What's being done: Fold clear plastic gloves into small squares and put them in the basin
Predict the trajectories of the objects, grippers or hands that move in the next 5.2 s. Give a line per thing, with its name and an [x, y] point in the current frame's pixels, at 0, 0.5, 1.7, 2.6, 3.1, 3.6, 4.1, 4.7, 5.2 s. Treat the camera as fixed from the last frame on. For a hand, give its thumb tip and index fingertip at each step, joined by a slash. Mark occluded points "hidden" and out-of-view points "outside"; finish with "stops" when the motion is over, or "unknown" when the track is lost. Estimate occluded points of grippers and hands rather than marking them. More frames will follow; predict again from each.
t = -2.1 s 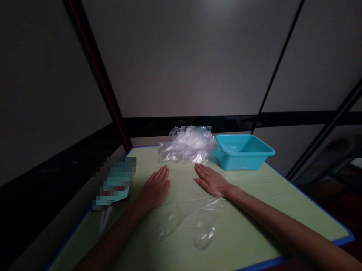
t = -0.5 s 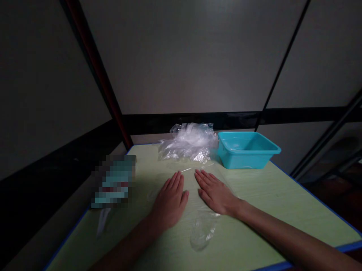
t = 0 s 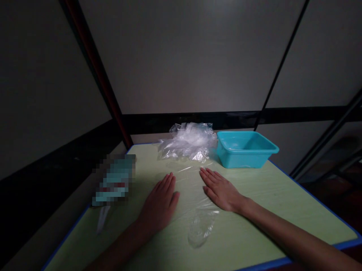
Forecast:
left hand: [177, 194]/[177, 179] [205, 204]/[201, 181] [205, 240]/[197, 195] [205, 241]/[197, 195] [203, 246]/[204, 209] [205, 249]/[208, 225] [203, 250]/[205, 237] [199, 250]/[206, 235] [200, 243]/[205, 230]
right hand: [204, 188]/[200, 173] [203, 188]/[200, 173] [213, 178]/[208, 165] [212, 192]/[207, 174] [239, 200]/[230, 195] [238, 199]/[232, 199] [239, 199]/[233, 198] [236, 192]/[228, 190] [233, 189]/[230, 192]

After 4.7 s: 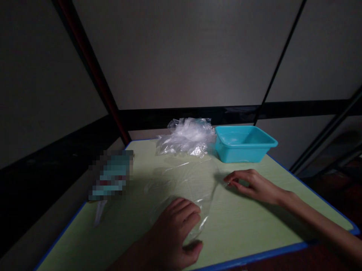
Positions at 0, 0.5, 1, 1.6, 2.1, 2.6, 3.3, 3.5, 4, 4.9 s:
left hand: [196, 242]/[202, 227] [197, 235]/[201, 222] [195, 228]/[198, 232] [182, 206]/[190, 208] [190, 180]/[188, 182] [184, 181]/[186, 182] [207, 216]/[209, 189] [207, 218]/[209, 190] [191, 215]/[194, 189] [191, 209]/[196, 185]
right hand: [233, 185]/[226, 184] [230, 182]/[227, 185] [234, 186]/[230, 189] [237, 187]/[233, 189] [233, 185]/[235, 191] [235, 183]/[228, 180] [219, 237]/[206, 194] unknown

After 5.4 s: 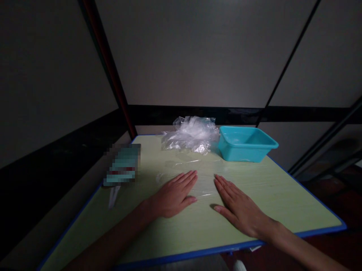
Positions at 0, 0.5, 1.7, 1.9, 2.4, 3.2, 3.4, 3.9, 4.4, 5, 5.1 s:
right hand: [217, 209]/[214, 181] [225, 200]/[224, 173] [195, 205]/[193, 176] [197, 204]/[191, 181] [200, 196]/[193, 184] [199, 167]/[195, 151] [197, 172]/[193, 155] [196, 173]/[192, 159] [194, 178]/[193, 162] unknown

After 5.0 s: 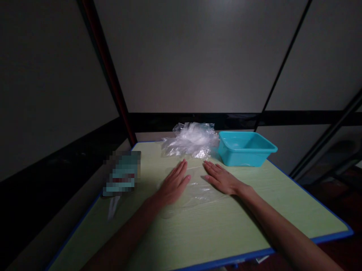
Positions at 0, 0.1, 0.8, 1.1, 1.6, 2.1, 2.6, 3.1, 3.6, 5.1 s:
left hand: [188, 177]/[187, 164] [184, 173]/[184, 162] [179, 179]/[188, 170] [180, 180]/[189, 173] [180, 180]/[188, 174] [179, 180]/[185, 173] [180, 179]/[182, 175] [179, 178]/[180, 175] stops

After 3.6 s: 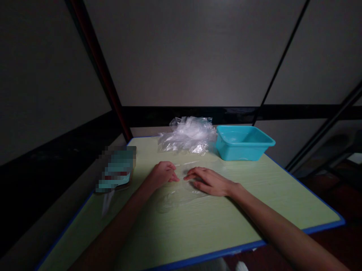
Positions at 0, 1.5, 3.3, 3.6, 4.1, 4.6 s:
clear plastic glove: [189, 184] [189, 184] [189, 183] [189, 182] [190, 180] [193, 175]
left hand: [173, 173]/[176, 170] [173, 172]/[175, 171] [169, 162]/[173, 161] [180, 173]/[175, 164] [186, 177]/[176, 164] [179, 171]/[172, 159]
right hand: [195, 184]/[187, 179] [194, 185]/[186, 180] [192, 185]/[184, 179] [193, 184]/[186, 179] [200, 172]/[193, 169] [210, 172]/[213, 175]

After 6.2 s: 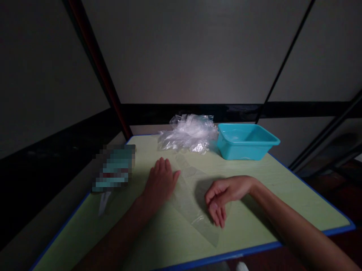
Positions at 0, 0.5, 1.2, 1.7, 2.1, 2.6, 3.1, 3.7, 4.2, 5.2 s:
clear plastic glove: [192, 195] [196, 196] [193, 197] [197, 200] [198, 200] [197, 201] [197, 200] stops
left hand: [178, 171]/[168, 161] [181, 176]/[171, 163] [184, 171]/[180, 155] [198, 188]/[184, 168] [201, 192]/[192, 170] [195, 182]/[193, 163] [179, 171]/[181, 160] [188, 180]/[182, 164] [195, 183]/[193, 161] [196, 189]/[193, 169]
right hand: [210, 211]/[219, 223] [217, 202]/[224, 214] [223, 224]/[218, 221] [198, 186]/[194, 160] [201, 171]/[197, 157] [205, 167]/[197, 161] [206, 167]/[199, 159] [193, 183]/[190, 164] [194, 180]/[191, 161] unknown

